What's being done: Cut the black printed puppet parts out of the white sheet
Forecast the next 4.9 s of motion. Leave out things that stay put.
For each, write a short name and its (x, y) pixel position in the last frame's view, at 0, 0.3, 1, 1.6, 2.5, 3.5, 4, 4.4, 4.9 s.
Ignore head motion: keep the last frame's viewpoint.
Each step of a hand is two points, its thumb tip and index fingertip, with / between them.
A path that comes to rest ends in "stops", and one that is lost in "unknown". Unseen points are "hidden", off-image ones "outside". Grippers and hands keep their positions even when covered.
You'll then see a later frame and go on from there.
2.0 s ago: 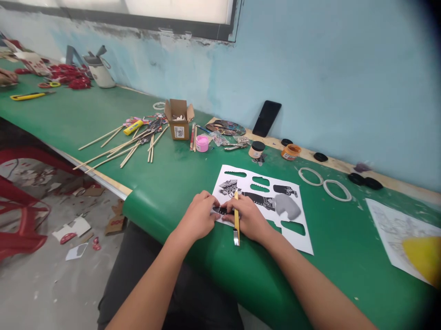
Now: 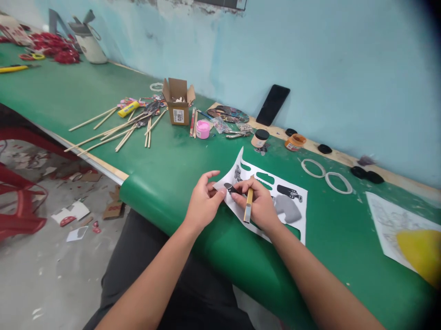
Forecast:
yellow and black craft knife: (249, 203) (252, 202) (253, 201) (254, 200) (253, 198) (251, 205) (255, 205) stops
left hand: (227, 188)/(220, 173) (232, 192)/(224, 177) (227, 188)/(218, 177) (232, 192)/(217, 179) (234, 200)/(214, 171) (232, 198)/(222, 180) stops

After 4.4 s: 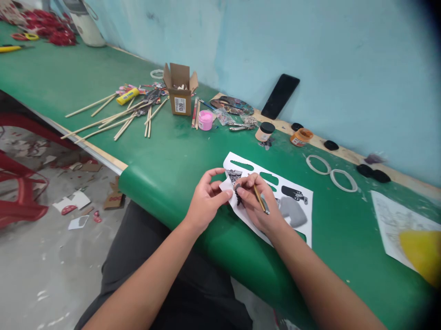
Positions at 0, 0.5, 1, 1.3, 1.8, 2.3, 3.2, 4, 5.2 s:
white sheet printed with black puppet parts: (269, 195) (271, 196) (270, 192) (271, 191) (267, 185) (264, 181) (261, 180) (262, 180) (269, 185)
yellow and black craft knife: (260, 198) (262, 198) (245, 195) (241, 194) (262, 182) (259, 187) (257, 188) (258, 192) (263, 198)
left hand: (235, 191)/(225, 173) (233, 189)/(223, 173) (220, 184)/(215, 163) (219, 187)/(225, 179) (221, 183)/(228, 181) (220, 184)/(228, 180) (221, 183)/(228, 179) (221, 182)/(228, 179) (226, 191)/(233, 183)
right hand: (237, 190)/(251, 189) (239, 189)/(251, 187) (233, 190)/(238, 186) (231, 189)/(232, 186) (237, 177)/(233, 175) (233, 185)/(233, 185) (233, 185)/(231, 187) (234, 187)/(231, 189) (255, 178)/(250, 174)

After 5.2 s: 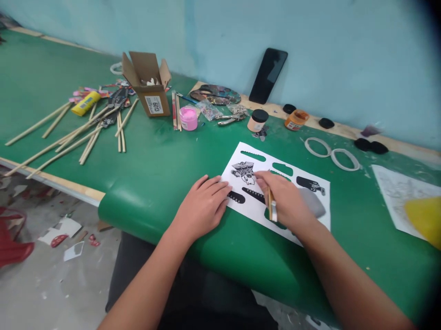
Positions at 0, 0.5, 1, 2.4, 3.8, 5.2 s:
white sheet printed with black puppet parts: (276, 187) (243, 172) (230, 172) (209, 174) stops
yellow and black craft knife: (271, 202) (282, 201) (272, 206) (267, 212) (266, 213) (265, 216)
left hand: (227, 201)/(234, 190) (220, 202)/(224, 189) (216, 208)/(215, 193) (223, 205)/(218, 188) stops
right hand: (258, 181)/(251, 175) (250, 186)/(235, 177) (238, 204)/(237, 205) (234, 209)/(237, 216) (234, 211)/(235, 216) (235, 213)/(234, 219)

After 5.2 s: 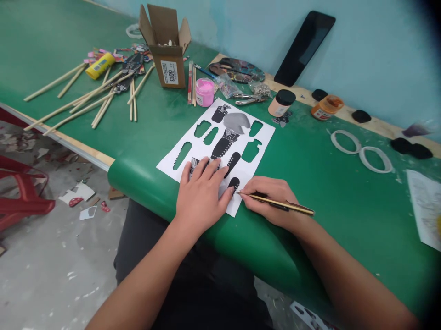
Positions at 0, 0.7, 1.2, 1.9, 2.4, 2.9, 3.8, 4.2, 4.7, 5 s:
white sheet printed with black puppet parts: (220, 152) (264, 181) (272, 187) stops
yellow and black craft knife: (277, 204) (285, 221) (268, 207) (266, 211) (268, 212) (269, 209) (267, 208) (266, 210) (266, 212) (268, 216)
left hand: (232, 186)/(229, 169) (220, 192)/(227, 185) (220, 199)/(235, 186) unknown
right hand: (244, 196)/(242, 202) (243, 207)/(242, 211) (232, 204)/(234, 210) (230, 206)/(232, 212) (232, 208)/(233, 214) (233, 206)/(235, 212) (232, 206)/(233, 211) (231, 206)/(232, 213) (231, 207)/(231, 213) (233, 210)/(232, 216)

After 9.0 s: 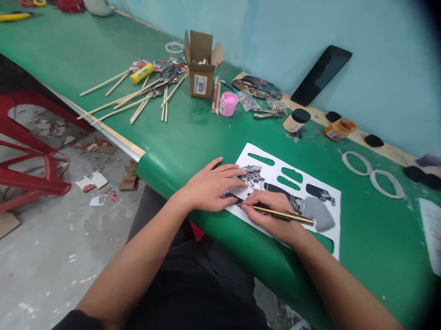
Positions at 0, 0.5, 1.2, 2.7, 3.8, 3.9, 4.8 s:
white sheet printed with black puppet parts: (283, 196) (283, 196) (284, 196) (252, 159) (232, 159) stops
yellow and black craft knife: (278, 214) (277, 213) (277, 217) (284, 206) (286, 208) (286, 208) (284, 212)
left hand: (237, 201)/(248, 188) (237, 200)/(248, 187) (236, 200)/(248, 187) (227, 198)/(229, 190) (237, 196)/(249, 181) unknown
right hand: (245, 206)/(245, 210) (245, 207)/(243, 209) (245, 209)/(243, 213) (251, 196)/(251, 199) (252, 200)/(254, 205) stops

